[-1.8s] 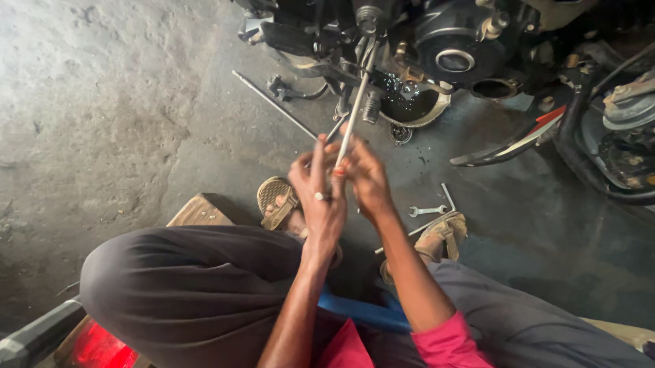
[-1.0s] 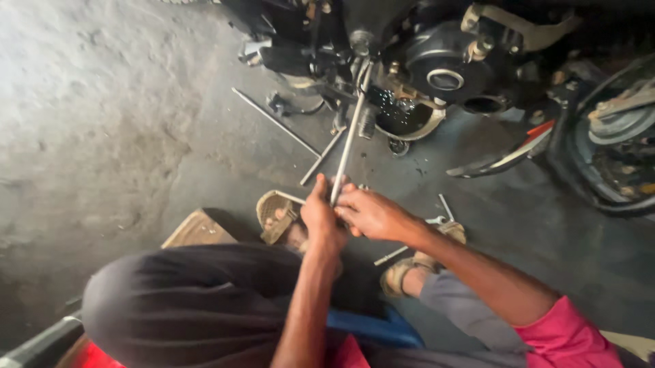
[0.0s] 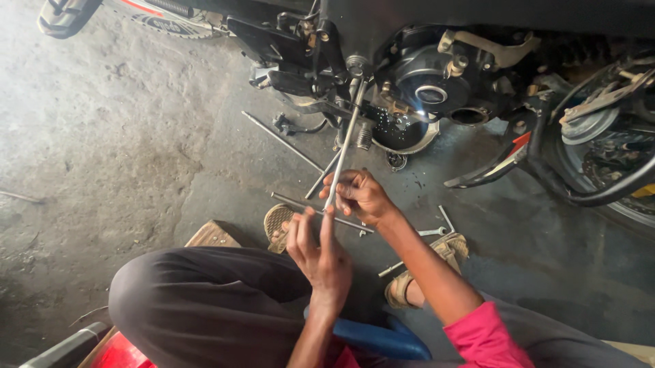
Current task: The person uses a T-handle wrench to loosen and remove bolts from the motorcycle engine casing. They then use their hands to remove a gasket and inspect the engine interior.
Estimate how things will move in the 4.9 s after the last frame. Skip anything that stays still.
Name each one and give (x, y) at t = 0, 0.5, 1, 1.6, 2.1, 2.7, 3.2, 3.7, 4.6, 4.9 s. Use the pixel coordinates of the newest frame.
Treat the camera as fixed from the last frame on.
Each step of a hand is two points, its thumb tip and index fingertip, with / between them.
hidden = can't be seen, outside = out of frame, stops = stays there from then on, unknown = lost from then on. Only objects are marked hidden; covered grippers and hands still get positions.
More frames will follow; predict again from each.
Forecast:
silver T-handle socket wrench: (344, 151) (345, 153) (350, 153) (349, 154) (348, 155) (346, 151) (343, 150) (342, 160) (436, 232) (452, 222)
left hand: (323, 232)/(325, 214) (316, 233)/(300, 203) (320, 248)/(325, 204) (312, 236)/(289, 197) (317, 245)/(309, 209) (347, 253)/(349, 214) (307, 230)/(273, 201) (345, 280)/(337, 271) (453, 223)/(440, 231) (466, 208)/(453, 216)
right hand: (338, 184)/(327, 181) (341, 178)/(332, 176) (346, 178)/(337, 173) (344, 170)/(339, 168) (345, 164)/(339, 162) (347, 157)/(339, 153) (344, 153)/(337, 150) (339, 172)/(332, 175) (427, 292)/(426, 256) (434, 283)/(443, 258)

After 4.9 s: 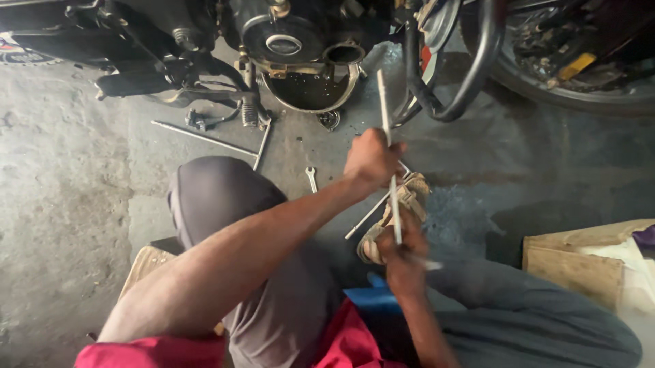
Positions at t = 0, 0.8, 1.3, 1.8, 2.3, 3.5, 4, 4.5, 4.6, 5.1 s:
silver T-handle socket wrench: (391, 166) (401, 123) (410, 132) (409, 129) (403, 128) (384, 129) (385, 131) (388, 132) (388, 131) (378, 139)
left hand: (401, 147)/(393, 158) (412, 186)/(413, 161) (461, 239)/(463, 227) (428, 157)/(410, 160) (414, 150)/(415, 158) (392, 142)/(393, 151) (391, 139)/(393, 148) (397, 140)/(397, 145) (393, 139)/(395, 145) (386, 143)/(388, 149)
right hand: (384, 232)/(393, 204) (409, 186)/(405, 186) (403, 194)/(412, 189) (401, 191)/(424, 163) (370, 240)/(382, 226) (343, 242)/(363, 210) (367, 240)/(404, 217) (362, 232)/(370, 230) (361, 240)/(402, 215) (336, 239)/(339, 231)

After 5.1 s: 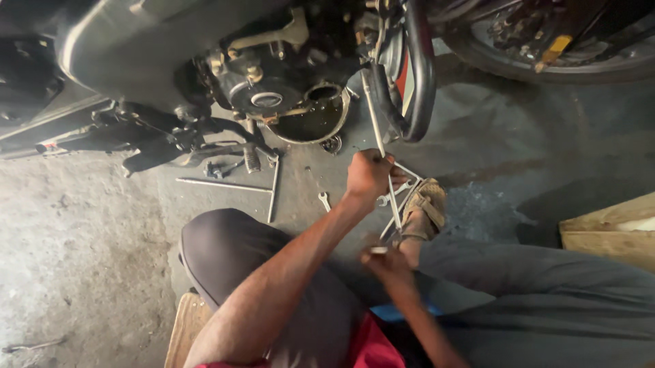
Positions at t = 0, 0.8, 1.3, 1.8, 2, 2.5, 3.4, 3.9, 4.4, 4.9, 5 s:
silver T-handle socket wrench: (382, 153) (369, 159) (366, 162) (361, 164) (361, 163) (372, 158) (363, 158) (364, 159) (360, 160) stops
left hand: (389, 156)/(393, 162) (373, 157)/(377, 162) (424, 214)/(428, 197) (440, 245)/(412, 229) (416, 227)/(396, 215) (412, 181)/(403, 174) (372, 165)/(373, 171) (372, 160)/(376, 167) (368, 155)/(372, 162) (365, 157)/(367, 158) (366, 153)/(367, 157)
right hand: (361, 257)/(363, 248) (386, 208)/(375, 196) (369, 213)/(371, 203) (360, 218)/(366, 204) (359, 223)/(366, 206) (377, 209)/(390, 186) (369, 244)/(405, 215) (346, 257)/(361, 255) (349, 265)/(361, 240) (368, 254)/(384, 244) (348, 267)/(361, 263)

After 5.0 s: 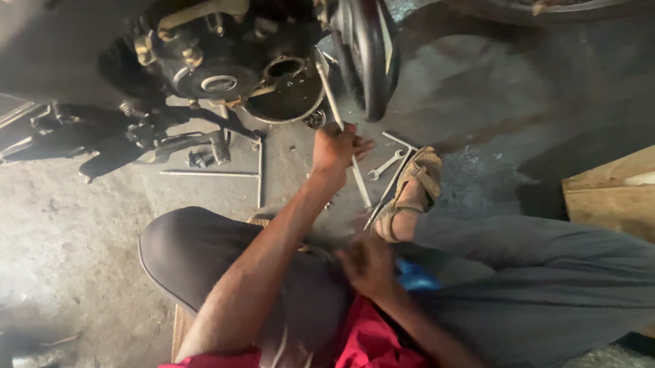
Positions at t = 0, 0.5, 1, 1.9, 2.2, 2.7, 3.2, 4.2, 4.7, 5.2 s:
silver T-handle socket wrench: (345, 138) (340, 139) (336, 140) (348, 141) (352, 140) (327, 148) (327, 145) (336, 138) (338, 132) (339, 130)
left hand: (352, 127)/(354, 130) (347, 129)/(348, 127) (339, 125)/(321, 98) (289, 77)/(286, 60) (297, 85)/(285, 65) (300, 89)/(291, 60) (304, 88)/(296, 62) (359, 196)/(365, 214) (313, 186)/(325, 185) (389, 193)/(391, 183)
right hand: (344, 246)/(356, 240) (356, 234)/(380, 205) (327, 263)/(333, 224) (351, 193)/(362, 165) (363, 190)/(371, 169) (344, 194)/(343, 175) (341, 185)/(339, 167) (342, 181)/(352, 155) (345, 198)/(343, 159) (346, 160)/(343, 157)

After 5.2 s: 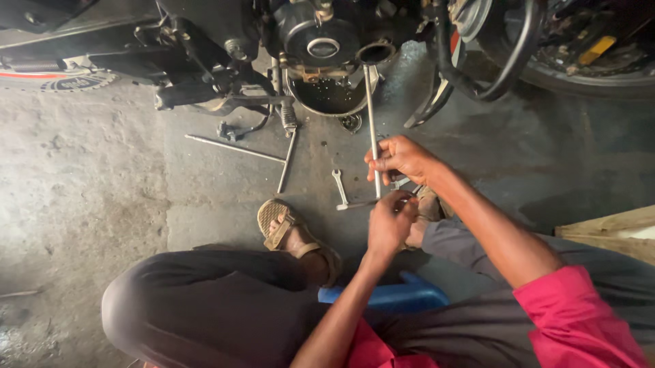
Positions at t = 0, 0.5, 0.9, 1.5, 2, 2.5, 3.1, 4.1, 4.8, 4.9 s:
left hand: (409, 203)/(410, 195) (410, 223)/(415, 201) (386, 218)/(361, 196) (412, 244)/(412, 218) (384, 227)/(377, 188) (383, 226)/(383, 183) (389, 228)/(379, 186) (402, 208)/(388, 202) (377, 206)/(389, 215) (377, 208)/(386, 211)
right hand: (372, 165)/(368, 163) (376, 153)/(372, 151) (374, 149)/(367, 144) (377, 143)/(376, 138) (380, 140)/(380, 134) (377, 141)/(377, 134) (374, 139)/(376, 132) (375, 137)/(377, 129) (373, 66)/(373, 66) (369, 68)/(371, 68)

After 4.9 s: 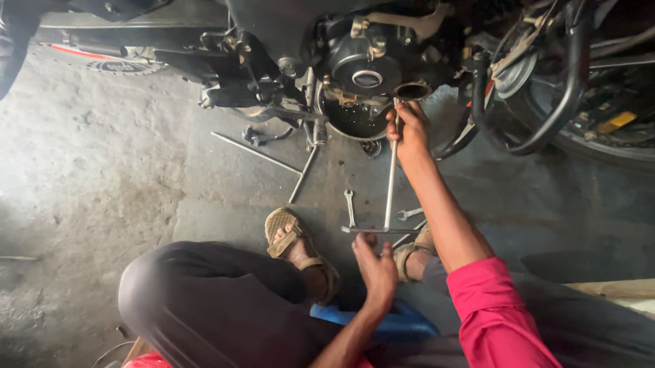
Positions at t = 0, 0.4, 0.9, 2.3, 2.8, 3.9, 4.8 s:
silver T-handle socket wrench: (392, 167) (389, 166) (382, 172) (384, 169) (378, 171) (344, 203) (347, 205)
left hand: (382, 234)/(390, 238) (373, 224)/(385, 231) (368, 227)/(395, 240) (380, 229)/(385, 224) (365, 229)/(359, 231) (347, 252)/(350, 247) (350, 249)/(354, 245)
right hand: (397, 100)/(398, 100) (391, 107)/(392, 101) (388, 109)/(393, 105) (383, 108)/(389, 101) (381, 109)/(387, 104) (383, 95)/(386, 94) (385, 92)/(389, 92)

